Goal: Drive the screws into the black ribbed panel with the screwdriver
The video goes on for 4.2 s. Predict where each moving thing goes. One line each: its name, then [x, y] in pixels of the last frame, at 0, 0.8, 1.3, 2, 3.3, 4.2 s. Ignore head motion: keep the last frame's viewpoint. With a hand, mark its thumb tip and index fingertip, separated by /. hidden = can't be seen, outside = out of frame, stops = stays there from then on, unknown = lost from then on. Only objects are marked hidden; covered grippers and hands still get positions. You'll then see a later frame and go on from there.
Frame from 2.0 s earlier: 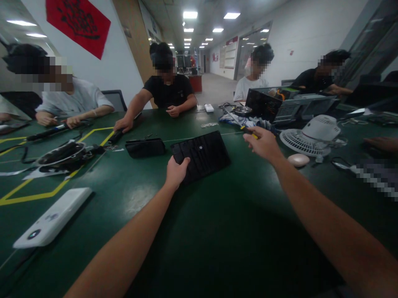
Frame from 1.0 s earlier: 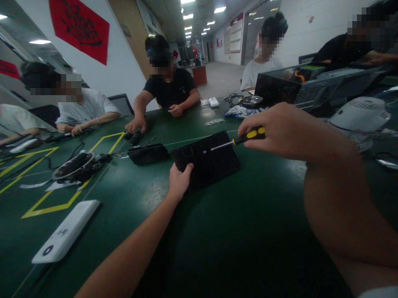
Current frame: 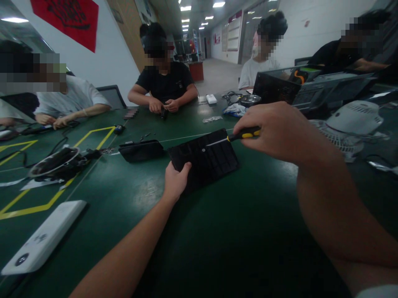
yellow and black screwdriver: [235, 137] [227, 141] stops
right hand: [243, 136]/[232, 138] [236, 140]/[226, 139] [235, 140]/[225, 139] [231, 141]/[224, 137] [230, 140]/[223, 139] [232, 142]/[228, 139]

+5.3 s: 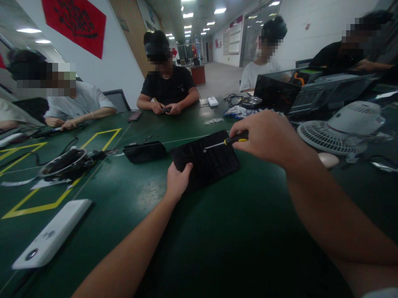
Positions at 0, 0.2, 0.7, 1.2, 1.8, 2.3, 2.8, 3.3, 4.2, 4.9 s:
right hand: [237, 141]/[230, 138] [237, 141]/[230, 138] [236, 142]/[229, 138] [235, 143]/[229, 139] [231, 140]/[235, 141] [241, 140]/[235, 137] [237, 143]/[231, 138] [235, 144]/[231, 140] [232, 143]/[236, 143] [235, 143]/[235, 133]

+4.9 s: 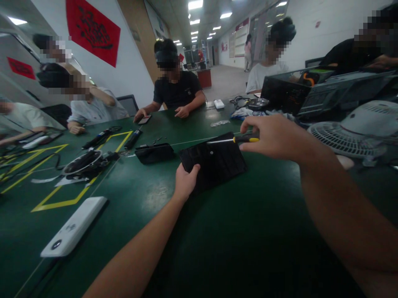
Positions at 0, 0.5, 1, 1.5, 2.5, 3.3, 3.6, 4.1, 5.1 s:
yellow and black screwdriver: [236, 140] [238, 142] [235, 144] [234, 145] [257, 141] [272, 149] [273, 148] stops
left hand: [198, 164]/[195, 161] [198, 164]/[195, 161] [198, 164]/[195, 160] [198, 163]/[195, 160] [199, 162]/[196, 158] [197, 162]/[194, 157] [197, 162]/[193, 157] [173, 155]/[177, 164] [182, 166]/[179, 170]
right hand: [242, 145]/[242, 135] [248, 143]/[243, 138] [241, 144]/[240, 140] [242, 145]/[240, 141] [259, 144]/[261, 148] [270, 152]/[268, 157] [270, 152]/[269, 157] [271, 152]/[269, 158] [273, 152]/[272, 155]

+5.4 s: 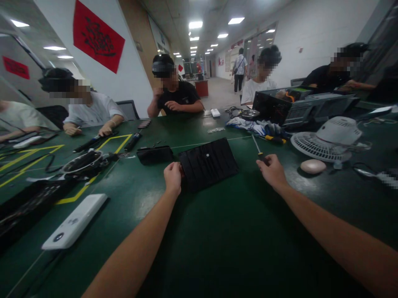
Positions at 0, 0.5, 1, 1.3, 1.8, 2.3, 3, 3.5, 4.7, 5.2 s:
yellow and black screwdriver: [261, 154] [257, 157] [257, 156] [257, 156] [255, 158] [253, 161] [258, 162] stops
black smartphone: [155, 156] [156, 155] [157, 155] [156, 155] [156, 156] [160, 155] [146, 186] [198, 203] [220, 191] [218, 189]
left hand: [181, 165]/[179, 169] [157, 158]/[153, 150] [158, 158]/[153, 151] [154, 153]/[149, 149] [148, 150]/[141, 154] [151, 150]/[144, 153] [150, 166]/[144, 164] [208, 173]/[200, 169] [214, 184]/[210, 163] [218, 195]/[207, 161]
right hand: [257, 160]/[262, 160] [254, 163]/[260, 162] [254, 163]/[260, 162] [254, 163]/[260, 162] [253, 164]/[259, 163] [254, 165]/[257, 163] [217, 189]/[216, 181] [207, 206]/[197, 197] [229, 187]/[221, 187] [225, 203]/[221, 185]

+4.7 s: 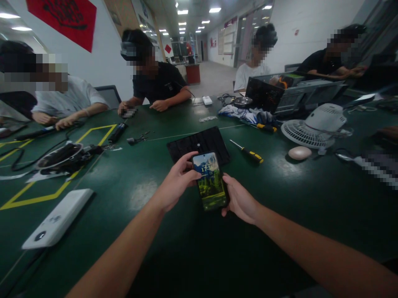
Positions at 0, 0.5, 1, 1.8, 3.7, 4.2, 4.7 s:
black smartphone: [210, 181] [208, 179] [208, 179] [208, 179] [147, 155] [158, 147] [159, 147]
left hand: [203, 175]/[200, 154] [208, 186]/[197, 152] [210, 186]/[197, 152] [204, 171]/[196, 153] [127, 147]/[129, 151] [146, 140]/[147, 143] [136, 147]/[137, 153]
right hand: [218, 177]/[211, 177] [215, 193]/[212, 176] [215, 195]/[210, 176] [217, 195]/[212, 175] [246, 142]/[250, 138] [244, 145]/[246, 144] [242, 158]/[244, 153]

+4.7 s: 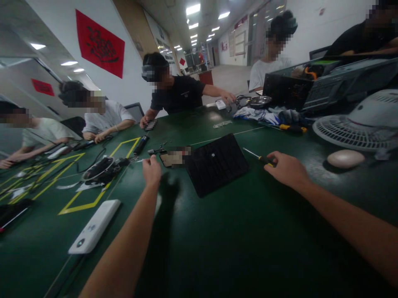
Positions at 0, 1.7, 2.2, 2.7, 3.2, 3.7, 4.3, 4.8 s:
yellow and black screwdriver: [262, 159] [260, 125] [240, 148] [233, 146] [231, 147] [232, 146] [235, 146] [256, 137]
black ribbed panel: [216, 164] [216, 163] [217, 162] [219, 160] [219, 161] [219, 161] [221, 158] [233, 154]
left hand: [156, 159]/[157, 164] [202, 159]/[201, 155] [205, 161]/[201, 156] [205, 162]/[200, 156] [206, 162]/[201, 157] [205, 163]/[201, 156] [211, 162]/[204, 153] [213, 158]/[212, 152]
right hand: [265, 165]/[266, 159] [264, 131]/[267, 123] [274, 139]/[263, 137] [252, 143]/[240, 143] [248, 144]/[237, 144] [249, 144]/[238, 142] [251, 145]/[242, 142] [262, 140]/[252, 135]

